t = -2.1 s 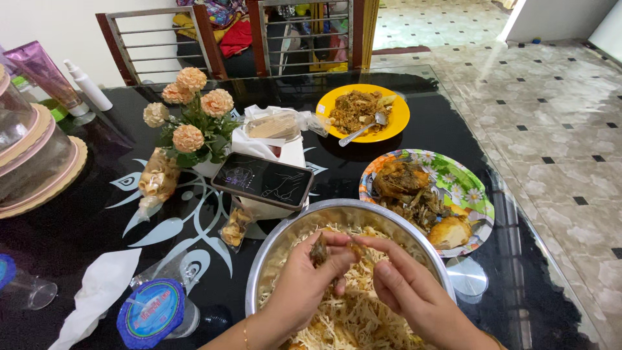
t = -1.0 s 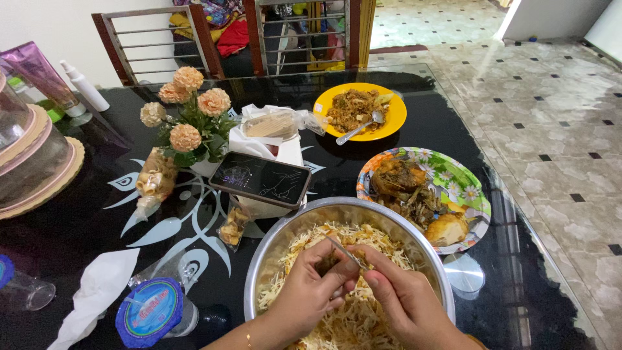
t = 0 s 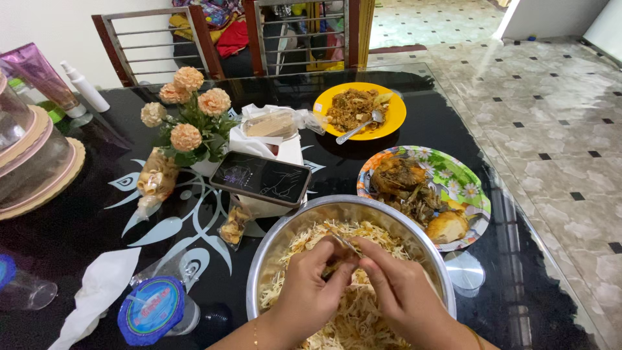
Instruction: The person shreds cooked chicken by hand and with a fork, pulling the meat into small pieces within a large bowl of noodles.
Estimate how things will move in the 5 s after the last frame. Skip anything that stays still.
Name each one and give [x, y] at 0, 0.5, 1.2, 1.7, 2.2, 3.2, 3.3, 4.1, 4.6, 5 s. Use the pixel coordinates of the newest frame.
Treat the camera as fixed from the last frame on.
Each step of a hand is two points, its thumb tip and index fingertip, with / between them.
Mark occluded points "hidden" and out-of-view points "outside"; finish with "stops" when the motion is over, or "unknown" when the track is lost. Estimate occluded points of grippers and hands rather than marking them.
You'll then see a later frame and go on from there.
small knife with pink handle: [360, 255] [364, 250] [355, 259] [354, 256] [353, 254] [361, 255] [360, 254] [371, 234] [364, 253] [359, 255]
small dark chicken piece: [336, 257] [334, 253] [324, 256] [323, 249] [317, 252] [318, 248] [316, 246] [328, 264] [315, 246] [313, 247]
left hand: [352, 264]/[352, 264] [353, 254]/[350, 250] [348, 259]/[345, 259] [348, 250]/[351, 242] [346, 251]/[340, 255] [344, 249]/[339, 244] [341, 247]/[337, 244] [360, 267]/[353, 267] [343, 246]/[338, 241] [341, 246]/[339, 243]
right hand: [366, 265]/[358, 245] [375, 256]/[359, 240] [362, 269]/[344, 239] [373, 257]/[353, 226] [360, 267]/[353, 243] [366, 264]/[349, 241] [367, 265]/[350, 240] [379, 250]/[371, 221] [369, 262]/[351, 233] [365, 267]/[347, 239]

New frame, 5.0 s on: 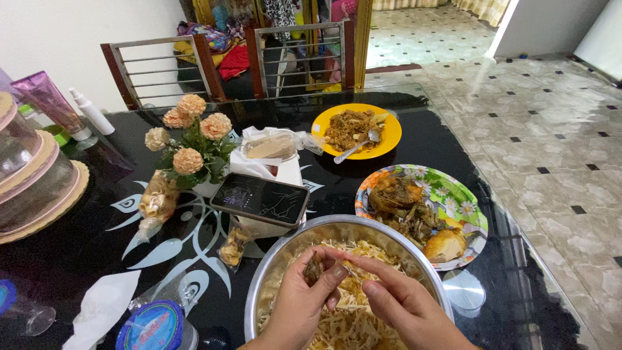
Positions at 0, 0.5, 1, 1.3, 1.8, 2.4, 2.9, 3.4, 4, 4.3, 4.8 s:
small knife with pink handle: [361, 277] [362, 282] [362, 278] [362, 277] [374, 266] [366, 276] [359, 284] [384, 272] [368, 280] [362, 279] [375, 278]
small dark chicken piece: [314, 270] [313, 271] [317, 276] [327, 286] [329, 280] [338, 263] [342, 263] [346, 259] [352, 265] [350, 268] [340, 273]
left hand: [342, 268]/[340, 265] [341, 272]/[330, 272] [346, 277]/[336, 277] [348, 286]/[342, 285] [352, 286]/[347, 273] [341, 269]/[344, 249] [348, 279]/[341, 263] [344, 269]/[348, 263] [352, 281]/[359, 271] [350, 278]/[354, 272] [351, 282]/[352, 271]
right hand: [367, 290]/[348, 260] [369, 291]/[350, 260] [369, 288]/[352, 265] [370, 285]/[354, 269] [383, 278]/[366, 256] [380, 281]/[364, 249] [371, 295]/[357, 272] [390, 285]/[377, 252] [371, 292]/[366, 260] [375, 295]/[358, 254] [377, 286]/[369, 242]

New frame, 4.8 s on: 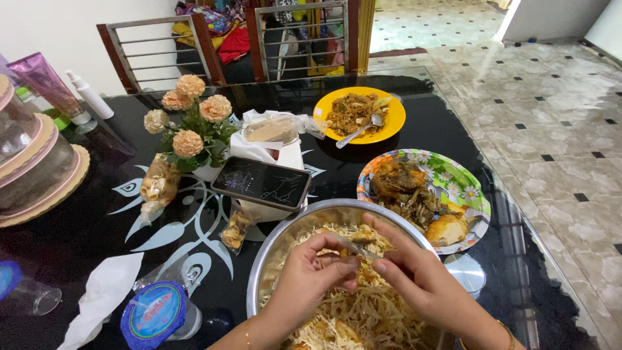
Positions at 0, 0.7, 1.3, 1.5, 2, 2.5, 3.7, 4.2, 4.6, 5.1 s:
small knife with pink handle: [375, 258] [368, 259] [368, 257] [370, 262] [370, 258] [371, 265] [368, 270] [374, 250] stops
small dark chicken piece: [340, 253] [332, 251] [329, 250] [329, 249] [329, 250] [328, 252] [324, 259] [339, 249] [338, 240] [332, 247]
left hand: [351, 261]/[352, 250] [342, 254]/[347, 241] [337, 246]/[337, 236] [340, 252]/[336, 241] [345, 258]/[337, 242] [348, 260]/[342, 236] [338, 267]/[343, 249] [337, 248]/[338, 245] [331, 247]/[325, 244] [343, 253]/[335, 239]
right hand: [377, 265]/[370, 223] [374, 268]/[357, 241] [377, 267]/[358, 240] [373, 270]/[355, 241] [377, 267]/[356, 232] [378, 270]/[359, 234] [371, 281]/[349, 250] [374, 270]/[358, 242] [384, 256]/[363, 228] [388, 249]/[370, 239]

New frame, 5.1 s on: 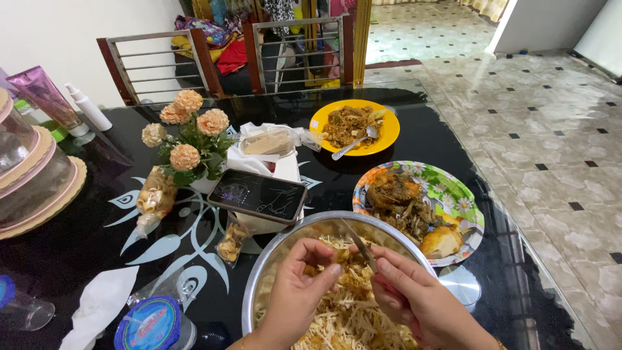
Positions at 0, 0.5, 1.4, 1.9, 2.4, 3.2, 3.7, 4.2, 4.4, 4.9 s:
small knife with pink handle: [372, 262] [369, 263] [358, 273] [357, 275] [358, 279] [362, 272] [358, 279] [367, 272] [377, 263] [364, 281]
small dark chicken piece: [328, 262] [333, 275] [341, 259] [335, 262] [333, 265] [330, 269] [326, 268] [323, 276] [320, 273] [326, 278]
left hand: [339, 269]/[331, 255] [350, 283]/[351, 262] [331, 263]/[336, 247] [339, 268]/[338, 252] [340, 272]/[343, 261] [349, 278]/[347, 267] [339, 272]/[343, 272] [341, 278]/[340, 277] [338, 272]/[333, 269] [347, 278]/[349, 277]
right hand: [384, 265]/[366, 254] [383, 271]/[361, 258] [365, 279]/[351, 250] [364, 285]/[348, 252] [365, 291]/[352, 260] [365, 281]/[355, 269] [364, 290]/[350, 269] [367, 285]/[364, 251] [381, 276]/[371, 257] [368, 293]/[353, 267]

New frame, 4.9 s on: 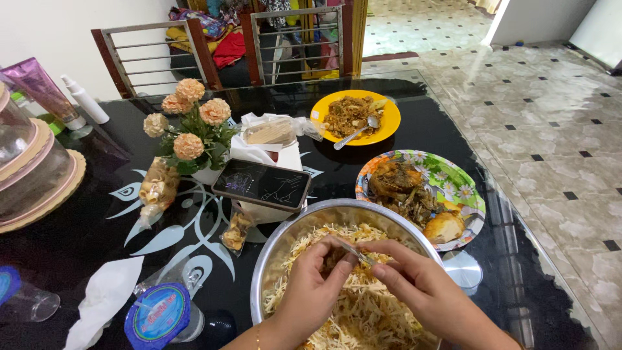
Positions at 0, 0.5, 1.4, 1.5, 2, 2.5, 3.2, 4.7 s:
small knife with pink handle: [370, 262] [382, 241] [388, 233] [412, 214] [388, 236] [362, 261] [365, 256] [461, 210]
small dark chicken piece: [333, 259] [331, 259] [352, 254] [332, 251] [331, 246] [341, 255] [353, 258] hidden
left hand: [354, 257]/[356, 257] [352, 255]/[351, 253] [340, 256]/[339, 241] [331, 265]/[335, 237] [341, 244]/[332, 223] [349, 257]/[349, 251] [352, 259]/[348, 256] [372, 251]/[360, 235]
right hand: [375, 272]/[359, 249] [390, 253]/[371, 232] [400, 243]/[378, 225] [426, 226]/[409, 206] [425, 224]/[409, 203] [368, 267]/[345, 241] [370, 266]/[353, 241] [440, 221]/[450, 222]

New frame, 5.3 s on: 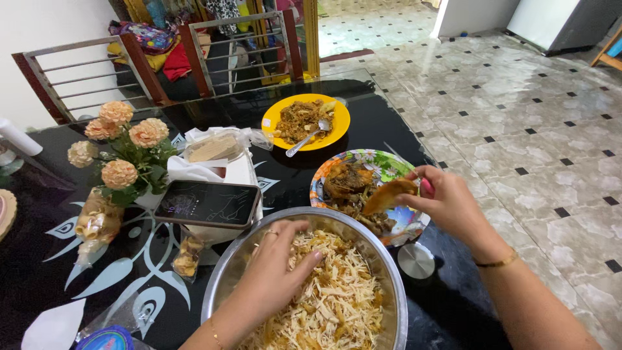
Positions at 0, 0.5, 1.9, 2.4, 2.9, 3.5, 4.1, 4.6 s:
small knife with pink handle: [420, 178] [359, 243] [320, 270] [377, 206] [359, 236] [303, 272] [333, 252] [326, 255]
large golden chicken piece: [390, 195] [313, 260] [285, 287] [276, 269] [276, 254] [277, 262] [256, 261] hidden
left hand: [321, 255]/[305, 228] [329, 265]/[332, 242] [305, 286]/[316, 273] [270, 250]/[289, 230] [283, 263]/[276, 227] [290, 275]/[282, 242] [275, 267]/[261, 251] [296, 306]/[263, 249]
right hand: [400, 201]/[405, 187] [336, 265]/[332, 230] [324, 276]/[305, 253] [376, 211]/[373, 198] [362, 226]/[346, 211] [310, 277]/[297, 246] [330, 262]/[317, 242] [329, 234]/[343, 261]

